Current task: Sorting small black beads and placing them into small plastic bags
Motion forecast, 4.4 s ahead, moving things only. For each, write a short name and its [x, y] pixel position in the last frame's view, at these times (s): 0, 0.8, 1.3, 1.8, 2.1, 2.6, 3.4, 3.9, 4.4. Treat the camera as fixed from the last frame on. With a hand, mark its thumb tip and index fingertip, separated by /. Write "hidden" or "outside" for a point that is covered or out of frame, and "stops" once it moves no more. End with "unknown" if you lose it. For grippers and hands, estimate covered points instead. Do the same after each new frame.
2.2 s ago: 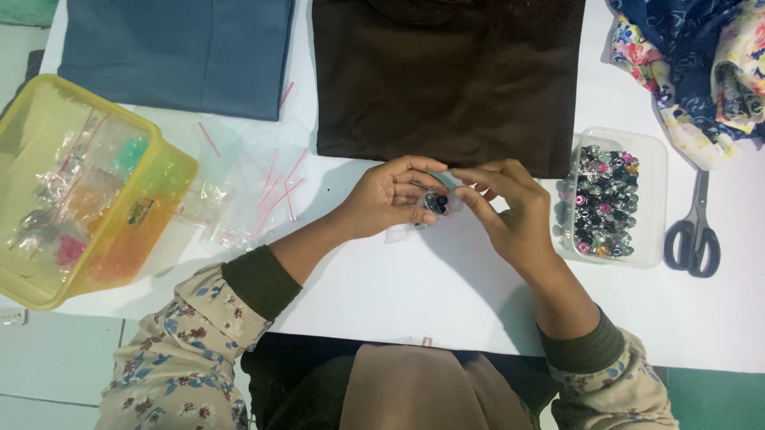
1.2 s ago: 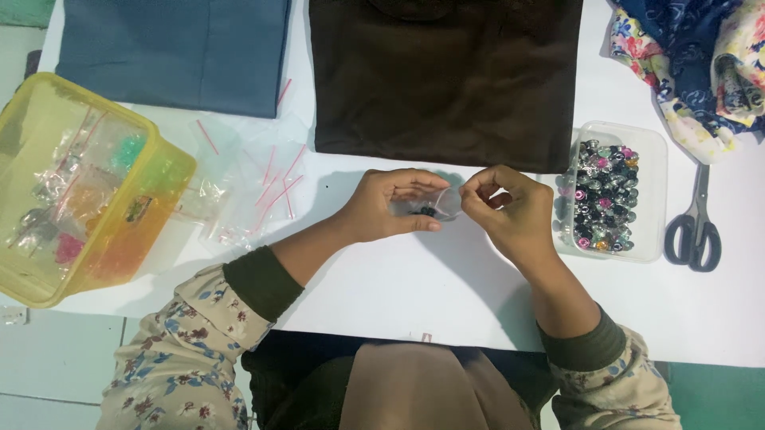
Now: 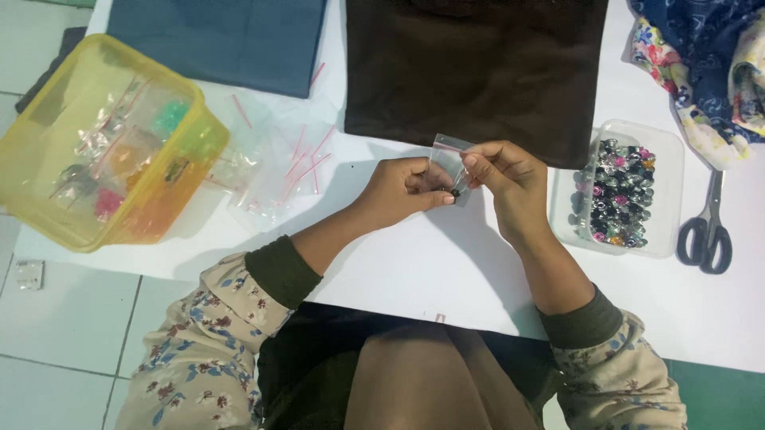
small zip bag of black beads: [451, 171] [184, 210] [13, 179] [34, 181] [41, 181] [19, 177] hidden hidden hidden
left hand: [447, 202]/[446, 186] [231, 225]/[224, 209] outside/[17, 164] [10, 198]/[39, 210] [31, 193]/[43, 202] [212, 140]/[221, 148] [608, 170]/[609, 175] [592, 158]/[597, 177] [592, 160]/[601, 175]
right hand: [467, 155]/[468, 152] [207, 174]/[204, 154] [70, 170]/[32, 196] [110, 186]/[119, 197] [111, 188]/[105, 200] [295, 133]/[269, 133] [652, 167]/[643, 154] [644, 178]/[627, 163] [637, 178]/[629, 175]

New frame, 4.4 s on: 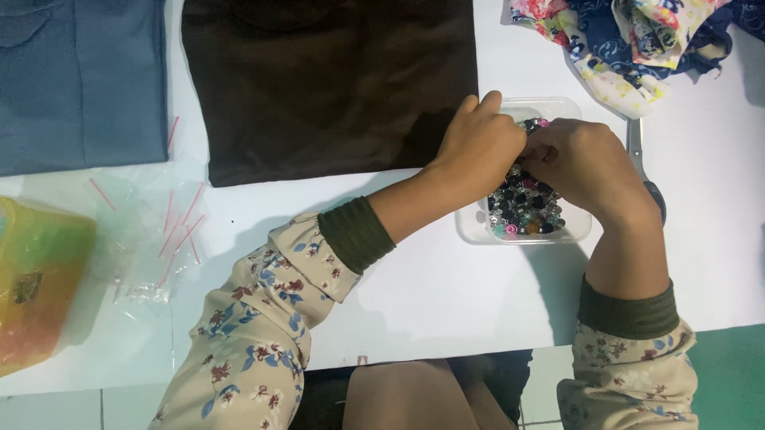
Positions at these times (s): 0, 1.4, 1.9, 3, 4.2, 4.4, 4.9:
left hand: [487, 149]/[499, 165] [351, 209]/[347, 200] [349, 194]/[347, 193] [489, 141]/[495, 158] [483, 138]/[509, 140] [478, 139]/[511, 143] [487, 139]/[516, 142]
right hand: [531, 161]/[524, 160] [368, 204]/[363, 196] [371, 192]/[360, 195] [536, 159]/[519, 158] [540, 149]/[522, 143] [529, 167]/[516, 153] [530, 170]/[520, 158]

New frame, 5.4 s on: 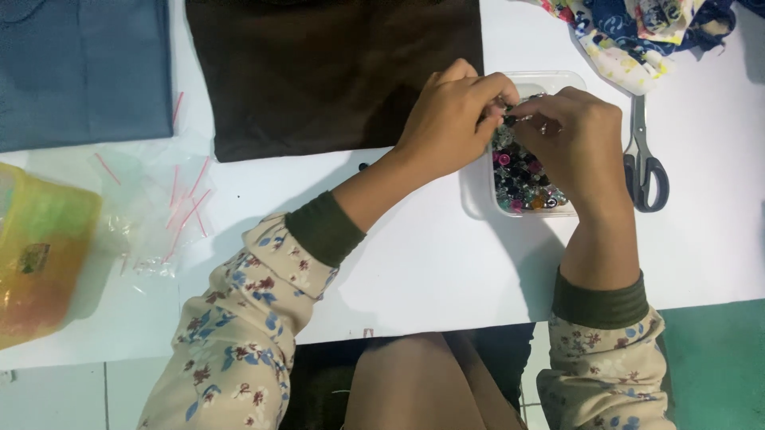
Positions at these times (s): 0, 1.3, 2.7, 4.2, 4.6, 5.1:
small black bead: hidden [365, 189] [367, 174] stops
small black bead: hidden [375, 223] [375, 178] stops
left hand: [490, 113]/[510, 106] [348, 188]/[351, 182] [363, 189]/[356, 157] [515, 118]/[523, 127] [512, 116]/[524, 127] [525, 132]/[516, 121]
right hand: [523, 125]/[513, 113] [381, 202]/[376, 187] [384, 182]/[373, 174] [557, 118]/[540, 104] [553, 120]/[542, 105] [545, 101]/[549, 97]

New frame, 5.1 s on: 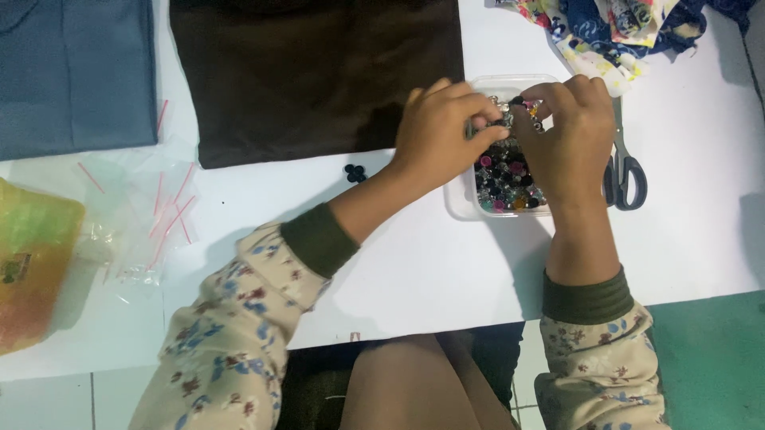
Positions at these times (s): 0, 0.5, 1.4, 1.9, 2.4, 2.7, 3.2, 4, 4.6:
small black bead: [500, 122] [351, 179] [352, 191] stops
small black bead: [518, 102] [377, 175] [360, 190] stops
left hand: [505, 133]/[495, 123] [346, 190]/[343, 178] [340, 197]/[336, 190] [351, 198]/[351, 188] [488, 158]/[491, 158] [512, 127]/[526, 131] [518, 123]/[527, 126] [523, 114]/[537, 122] [516, 117]/[529, 126]
right hand: [523, 103]/[526, 99] [377, 176]/[381, 172] [367, 196]/[368, 190] [372, 183]/[372, 183] [557, 110]/[547, 95] [551, 118]/[548, 104] [555, 123]/[540, 111] [567, 110]/[564, 101] [569, 114]/[564, 100]

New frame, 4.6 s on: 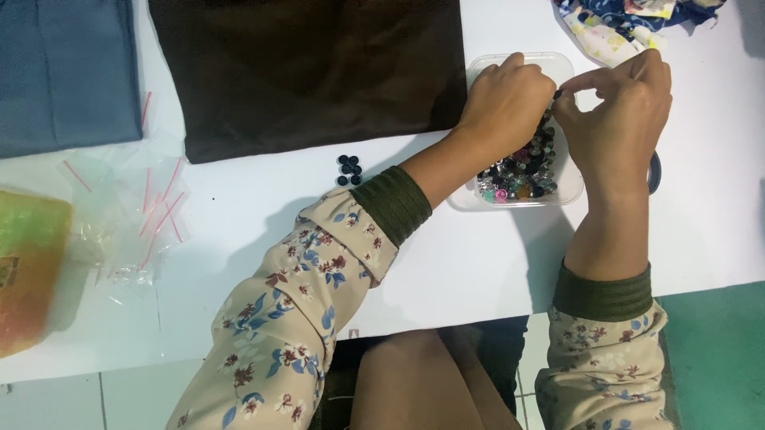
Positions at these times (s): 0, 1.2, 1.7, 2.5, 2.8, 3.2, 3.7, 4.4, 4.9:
small black bead: [558, 94] [360, 191] [347, 192] stops
empty clear zip bag with red strip: hidden hidden hidden hidden hidden [134, 216] [152, 213] [123, 224] [173, 209]
left hand: [517, 101]/[531, 110] [336, 202]/[327, 193] [328, 206]/[325, 192] [181, 172]/[160, 163] [118, 197]/[90, 174] [140, 223]/[126, 196] [129, 204]/[129, 203] [104, 205]/[107, 205] [184, 213]/[168, 205]
right hand: [574, 96]/[569, 82] [369, 188]/[365, 187] [354, 191]/[357, 187] [298, 199]/[297, 201] [175, 266]/[172, 274] [166, 214]/[129, 191] [161, 204]/[160, 198] [131, 204]/[113, 202] [188, 198]/[169, 187]

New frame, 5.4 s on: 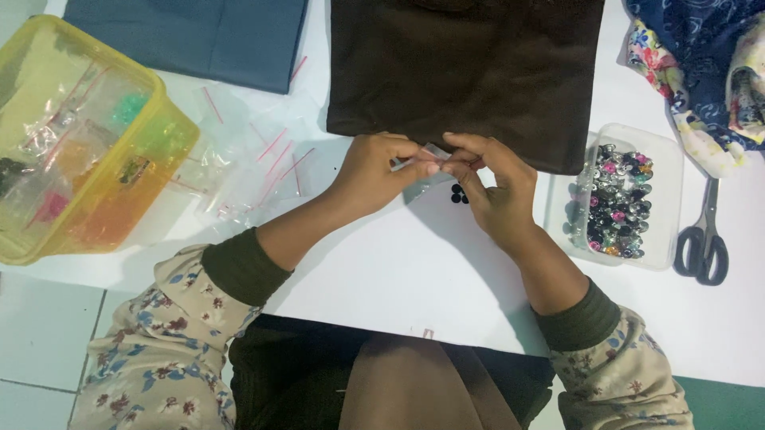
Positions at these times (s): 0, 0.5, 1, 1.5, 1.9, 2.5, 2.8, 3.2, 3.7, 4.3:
empty clear zip bag with red strip: [421, 167] [420, 185] [418, 196] [408, 206] [406, 206] [411, 187] [414, 186] [414, 184] [411, 185] [421, 187]
left hand: [434, 166]/[432, 162] [431, 175]/[419, 170] [426, 189]/[411, 181] [432, 209]/[442, 159] [435, 212]/[442, 173] [435, 191]/[437, 154] [435, 191]/[438, 157] [434, 186]/[435, 154] [435, 185]/[433, 152] [442, 188]/[441, 151]
right hand: [442, 163]/[446, 139] [443, 167]/[442, 157] [420, 191]/[428, 181] [427, 193]/[426, 194] [429, 188]/[428, 187] [468, 166]/[461, 160] [465, 168]/[459, 163] [457, 173]/[452, 167] [450, 175]/[448, 169] [441, 167]/[441, 158]

